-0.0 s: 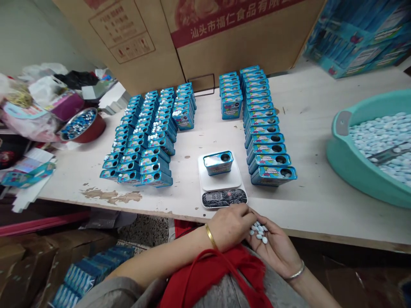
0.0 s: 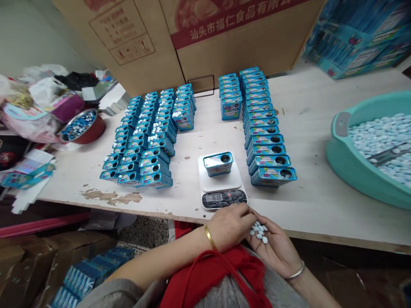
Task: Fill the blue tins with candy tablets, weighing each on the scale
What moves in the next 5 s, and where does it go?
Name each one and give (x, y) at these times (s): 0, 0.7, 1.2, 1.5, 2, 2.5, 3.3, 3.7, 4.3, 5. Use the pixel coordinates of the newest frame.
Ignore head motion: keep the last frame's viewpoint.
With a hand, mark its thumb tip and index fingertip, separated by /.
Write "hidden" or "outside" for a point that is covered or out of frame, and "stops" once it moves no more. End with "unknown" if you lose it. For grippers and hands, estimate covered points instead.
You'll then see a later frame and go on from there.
blue candy tin: (218, 163) (218, 169) (217, 172) (219, 163) (216, 164) (216, 164) (215, 169) (208, 165) (214, 165) (192, 136)
handful of candy tablets: (259, 231) (240, 189) (240, 188) (257, 195) (258, 210) (259, 217) (256, 214) (250, 208) (255, 201) (265, 206)
left hand: (254, 229)/(255, 224) (214, 177)/(226, 173) (209, 178)/(216, 166) (219, 171)/(214, 158) (189, 167)/(186, 156) (192, 179)/(190, 171) (211, 175)/(211, 164) (208, 175)/(206, 166) (210, 170)/(210, 159) (196, 142)/(186, 135)
right hand: (252, 217)/(248, 207) (239, 172)/(238, 168) (240, 175)/(239, 169) (258, 181)/(250, 175) (257, 198)/(248, 190) (258, 204)/(249, 194) (256, 202)/(249, 194) (250, 194)/(242, 189) (253, 188)/(245, 185) (265, 196)/(257, 189)

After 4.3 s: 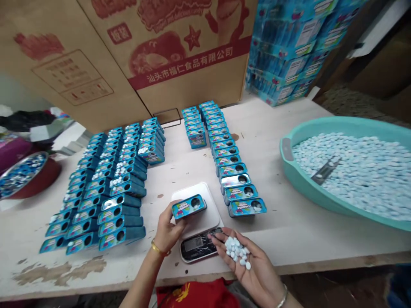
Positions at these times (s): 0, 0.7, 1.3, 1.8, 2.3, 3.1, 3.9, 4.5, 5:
blue candy tin: (189, 208) (163, 177) stops
handful of candy tablets: (238, 252) (250, 252) (257, 262) (260, 266) (259, 266) (257, 264) (254, 270) (257, 268) (252, 266)
left hand: (186, 216)/(184, 204) (167, 184)/(156, 179) (182, 253)/(183, 251) (223, 279)/(216, 265) (222, 284)/(216, 276) (211, 282)/(208, 278) (165, 260)/(164, 245) (152, 208)/(149, 196) (160, 183)/(157, 174)
right hand: (233, 233)/(224, 230) (248, 237)/(238, 231) (254, 246)/(246, 240) (256, 250)/(247, 244) (257, 250)/(247, 245) (253, 248)/(244, 245) (248, 257)/(242, 246) (252, 254)/(245, 245) (247, 252)/(241, 244)

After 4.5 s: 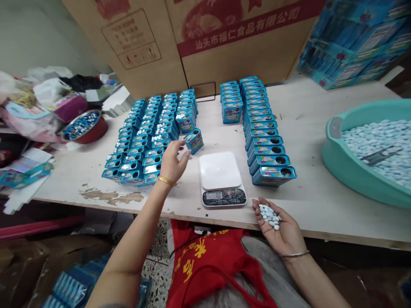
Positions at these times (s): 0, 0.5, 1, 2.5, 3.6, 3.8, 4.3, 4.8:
blue candy tin: (194, 140) (194, 139) (217, 158) (217, 158) (214, 167) (213, 161) (215, 157) (215, 157)
handful of candy tablets: (270, 216) (266, 214) (267, 213) (253, 214) (234, 182) (243, 188) (251, 200) (257, 221)
left hand: (189, 151)/(187, 142) (192, 140)/(190, 132) (218, 163)/(217, 147) (249, 215)/(252, 202) (208, 173)/(211, 161) (214, 169)/(210, 158) (209, 174)/(207, 162) (249, 220)/(250, 215)
right hand: (268, 206)/(263, 198) (264, 204)/(259, 198) (264, 204)/(259, 197) (246, 202)/(241, 194) (234, 170)/(232, 165) (242, 178)/(237, 173) (250, 190)/(242, 183) (252, 210)/(247, 201)

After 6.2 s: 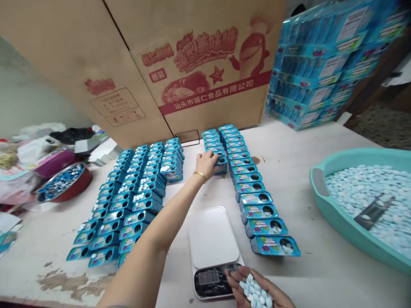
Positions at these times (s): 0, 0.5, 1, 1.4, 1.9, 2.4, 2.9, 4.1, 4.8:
blue candy tin: (170, 172) (173, 175) (213, 228) (214, 236) (214, 236) (212, 233) (215, 249) (214, 235) (213, 234)
handful of candy tablets: (256, 293) (267, 300) outside outside outside (241, 283) (238, 274) (278, 300) (261, 299)
left hand: (220, 167)/(220, 157) (176, 176)/(175, 173) (215, 228)/(213, 226) (210, 230)/(205, 217) (183, 242)/(180, 230) (216, 248)/(208, 222) (212, 261)/(223, 254) (181, 240)/(181, 230) (208, 261)/(211, 250)

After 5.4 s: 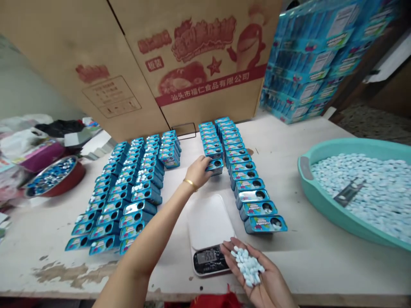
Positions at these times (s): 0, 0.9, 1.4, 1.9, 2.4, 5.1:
blue candy tin: (169, 159) (182, 170) (217, 214) (213, 218) stops
handful of candy tablets: (248, 265) (257, 263) (269, 278) (269, 275) (257, 271) hidden
left hand: (211, 172)/(213, 163) (182, 173)/(183, 172) (222, 224)/(217, 211) (182, 217)/(179, 216) (214, 235)/(203, 205) (183, 226)/(186, 212)
right hand: (243, 245)/(233, 239) (252, 247)/(241, 237) (263, 260)/(251, 248) (265, 258)/(251, 246) (252, 254)/(241, 244) unknown

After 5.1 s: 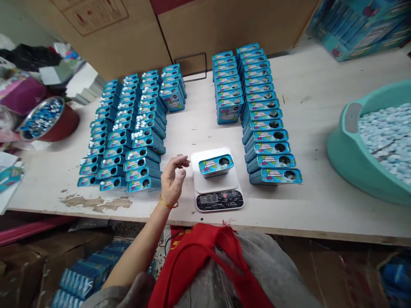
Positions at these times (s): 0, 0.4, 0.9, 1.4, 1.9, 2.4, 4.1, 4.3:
blue candy tin: (216, 166) (221, 170) (207, 169) (211, 162) stops
blue candy tin: (172, 100) (172, 100) (172, 100) (172, 100) (172, 100) (172, 100) (179, 100) (213, 142)
handful of candy tablets: hidden hidden (229, 181) (247, 187) (240, 201) (250, 203) (240, 192) (248, 200)
left hand: (184, 170)/(187, 158) (212, 176)/(215, 163) (199, 177)/(207, 174) (206, 172)/(201, 159) (186, 173)/(181, 158) (181, 174)/(180, 165) (180, 107)/(179, 105) (214, 146)/(209, 146)

